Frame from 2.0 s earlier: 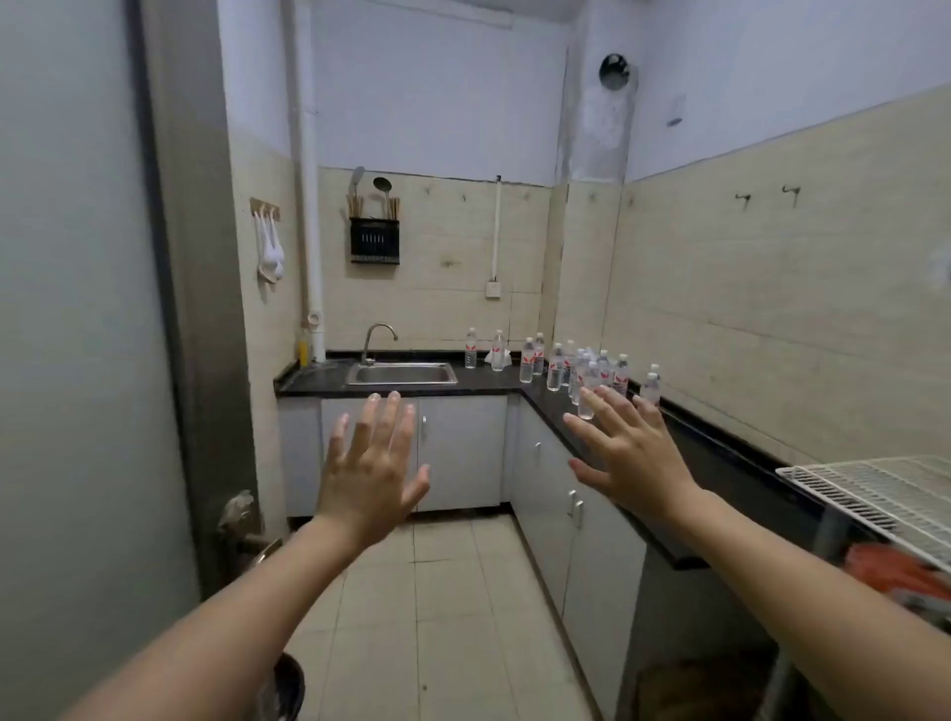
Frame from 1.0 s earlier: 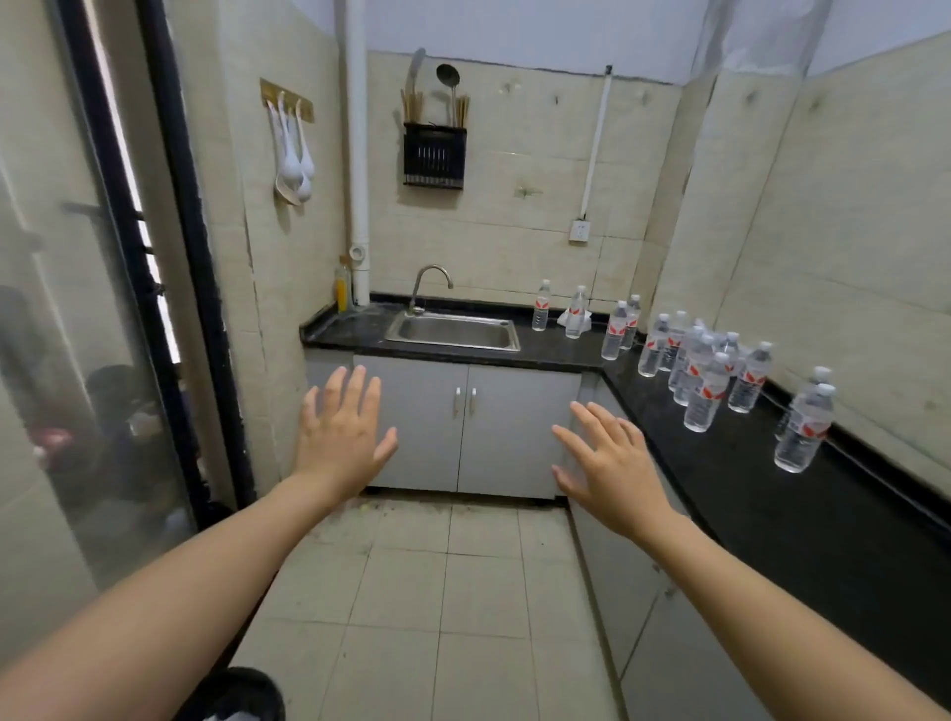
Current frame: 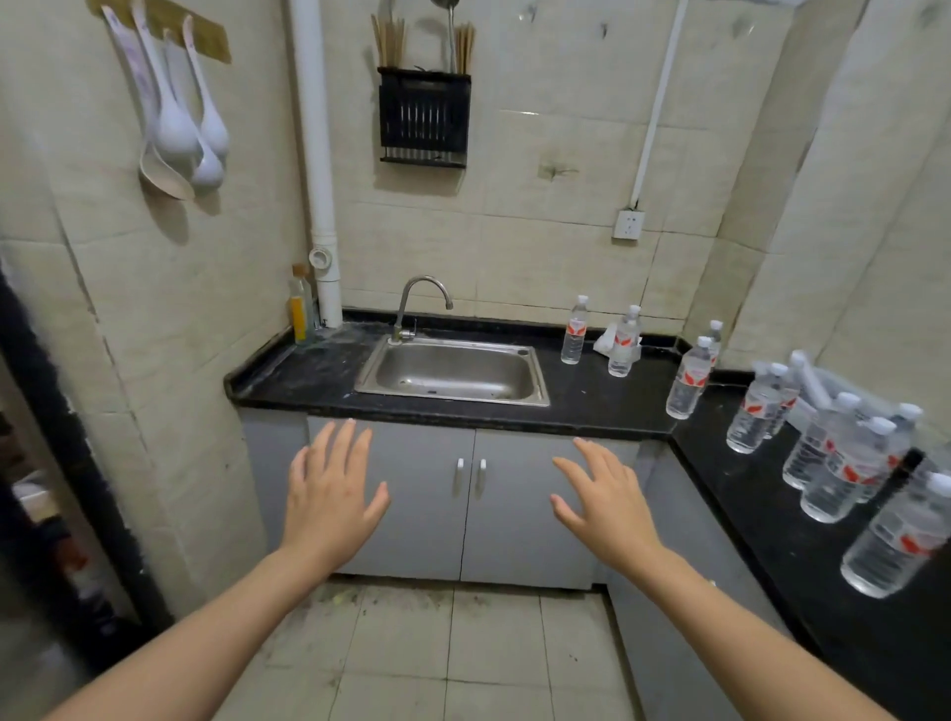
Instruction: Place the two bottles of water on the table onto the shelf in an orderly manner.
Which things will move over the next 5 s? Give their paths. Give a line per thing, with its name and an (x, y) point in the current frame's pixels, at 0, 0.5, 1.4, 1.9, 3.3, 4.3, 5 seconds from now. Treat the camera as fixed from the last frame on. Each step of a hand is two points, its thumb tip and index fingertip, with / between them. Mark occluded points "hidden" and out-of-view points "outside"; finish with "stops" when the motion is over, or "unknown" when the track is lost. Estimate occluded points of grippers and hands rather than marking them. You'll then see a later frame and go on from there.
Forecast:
clear water bottle with red and white label: (574, 332) (574, 332) (574, 332) (574, 332) (577, 337) (603, 387) (713, 534)
clear water bottle with red and white label: (624, 343) (624, 343) (624, 343) (624, 343) (629, 342) (650, 414) (712, 642)
left hand: (380, 488)/(358, 458) (397, 392)/(384, 367) (567, 386)/(554, 374) (575, 374)/(561, 368) (589, 344)/(571, 335) (609, 397)/(603, 390) (691, 553)/(717, 543)
right hand: (555, 520)/(563, 482) (521, 417)/(535, 399) (628, 403)/(640, 397) (614, 377)/(623, 374) (614, 346)/(633, 339) (630, 408)/(658, 411) (682, 588)/(747, 664)

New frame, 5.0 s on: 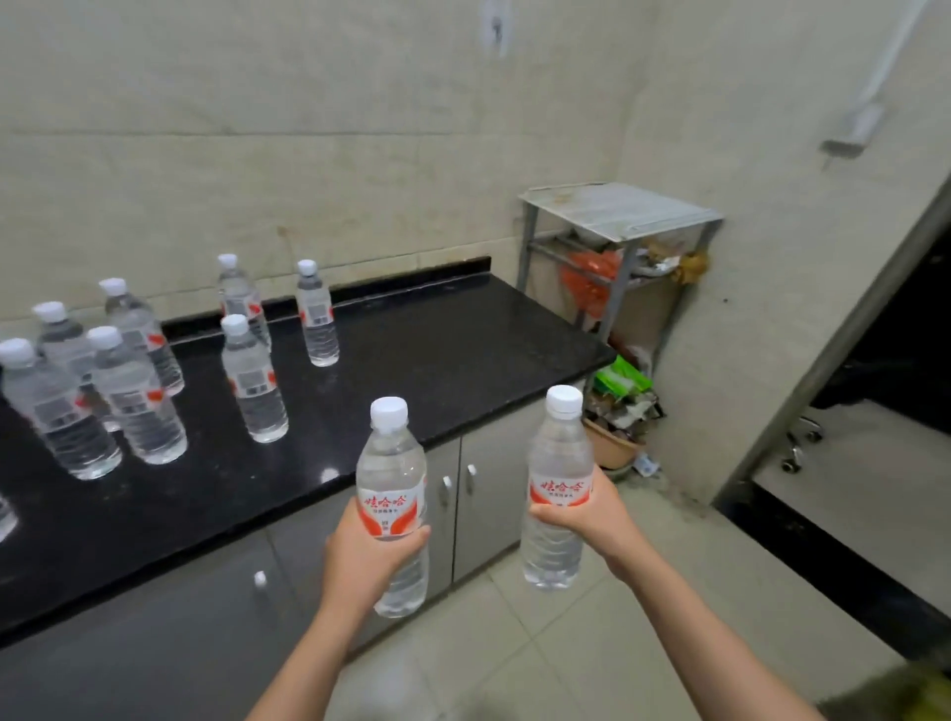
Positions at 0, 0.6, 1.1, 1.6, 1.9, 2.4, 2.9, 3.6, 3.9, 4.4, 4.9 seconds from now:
clear water bottle with red and white label: (392, 508) (546, 368) (655, 298) (668, 237) (686, 193) (659, 154) (626, 149) (608, 144) (618, 144) stops
clear water bottle with red and white label: (557, 491) (692, 385) (773, 317) (733, 251) (749, 217) (718, 155) (642, 156) (630, 152) stops
left hand: (426, 532)/(402, 505) (568, 391)/(546, 373) (679, 310)/(646, 304) (686, 249)/(664, 242) (704, 203)/(683, 202) (664, 168)/(657, 157) (631, 160)/(623, 156) (620, 149)/(602, 150) (627, 151)/(610, 152) (624, 159)/(599, 150) (609, 168)/(587, 154)
right hand: (529, 517)/(542, 472) (666, 402)/(685, 375) (744, 331)/(756, 312) (712, 264)/(724, 249) (739, 226)/(739, 224) (704, 169)/(709, 156) (637, 161)/(636, 153) (626, 164)/(623, 154) (620, 181)/(623, 172) (618, 186)/(620, 176) (619, 184)/(633, 163)

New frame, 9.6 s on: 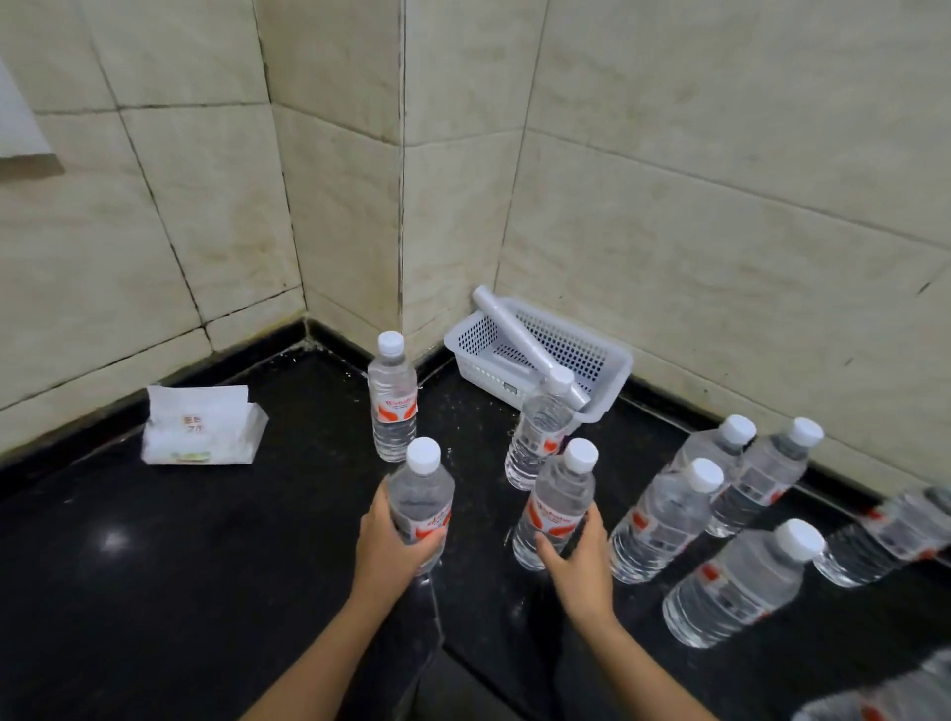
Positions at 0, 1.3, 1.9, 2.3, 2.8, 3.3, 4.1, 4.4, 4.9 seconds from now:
clear water bottle with red and white label: (421, 505) (540, 568) outside outside hidden hidden hidden hidden hidden
clear water bottle with red and white label: (556, 507) (670, 654) outside hidden hidden hidden hidden hidden hidden
left hand: (452, 535)/(401, 481) (555, 605)/(547, 550) outside unknown
right hand: (531, 540)/(575, 495) (629, 666)/(669, 629) outside unknown

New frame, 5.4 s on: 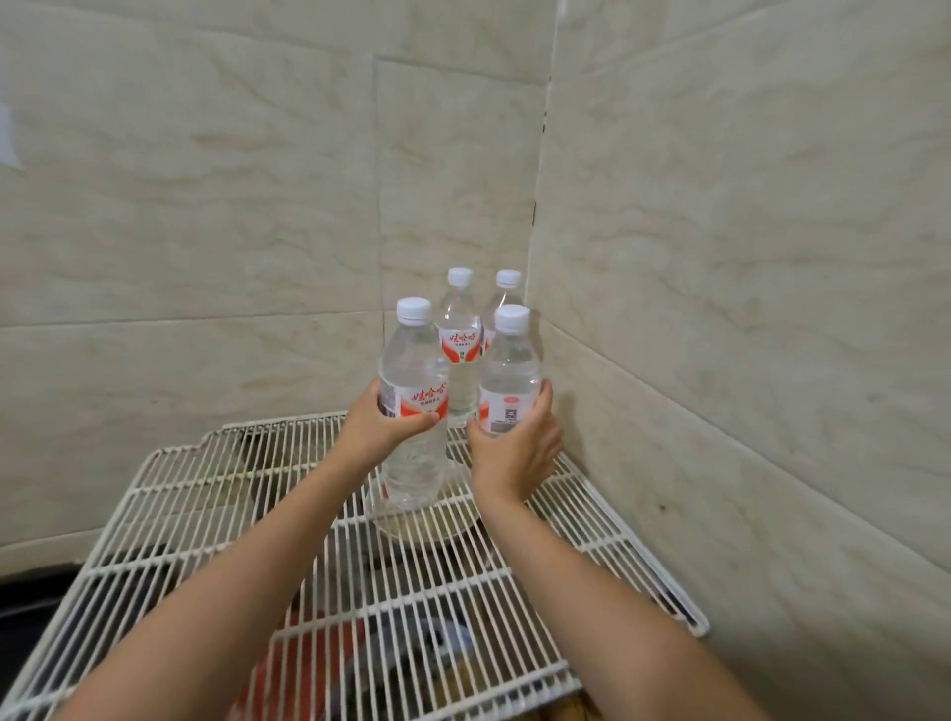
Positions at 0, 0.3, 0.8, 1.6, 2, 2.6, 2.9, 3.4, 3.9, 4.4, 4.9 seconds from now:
clear water bottle with red and white label: (413, 401) (427, 398) (470, 370) (473, 372) (472, 374) (472, 374) (472, 374) hidden hidden hidden hidden
clear water bottle with red and white label: (508, 401) (551, 394) (535, 379) (527, 381) (529, 376) (527, 383) (527, 383) hidden hidden hidden hidden
left hand: (443, 416)/(420, 382) (454, 407)/(433, 377) (490, 384)/(470, 357) (489, 393)/(465, 360) (435, 429)/(402, 389) (191, 524)/(170, 479) outside unknown
right hand: (464, 417)/(544, 383) (524, 410)/(556, 370) (539, 403)/(528, 348) (513, 390)/(539, 346) (511, 409)/(562, 370) (299, 534)/(291, 463) outside/(38, 644) unknown

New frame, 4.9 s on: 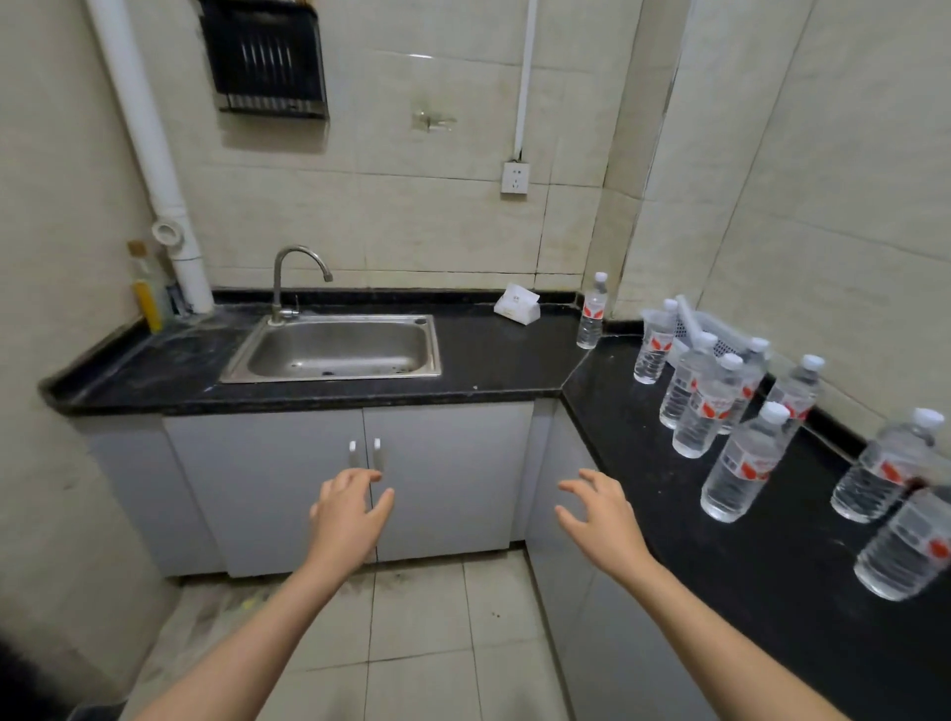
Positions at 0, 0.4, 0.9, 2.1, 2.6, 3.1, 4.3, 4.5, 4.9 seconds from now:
clear water bottle with red and white label: (593, 312) (593, 312) (593, 312) (593, 310) (598, 323) (591, 353) outside outside hidden
clear water bottle with red and white label: (655, 343) (655, 343) (655, 343) (655, 340) (649, 340) (629, 364) outside hidden hidden
left hand: (385, 485)/(378, 470) (411, 374)/(407, 370) (543, 361)/(541, 359) (603, 312)/(585, 292) (606, 321)/(599, 310) (600, 349)/(600, 338) outside outside unknown
right hand: (556, 504)/(556, 480) (526, 404)/(531, 391) (614, 388)/(621, 383) (644, 339)/(676, 333) (636, 340)/(662, 332) (618, 361)/(642, 355) outside unknown

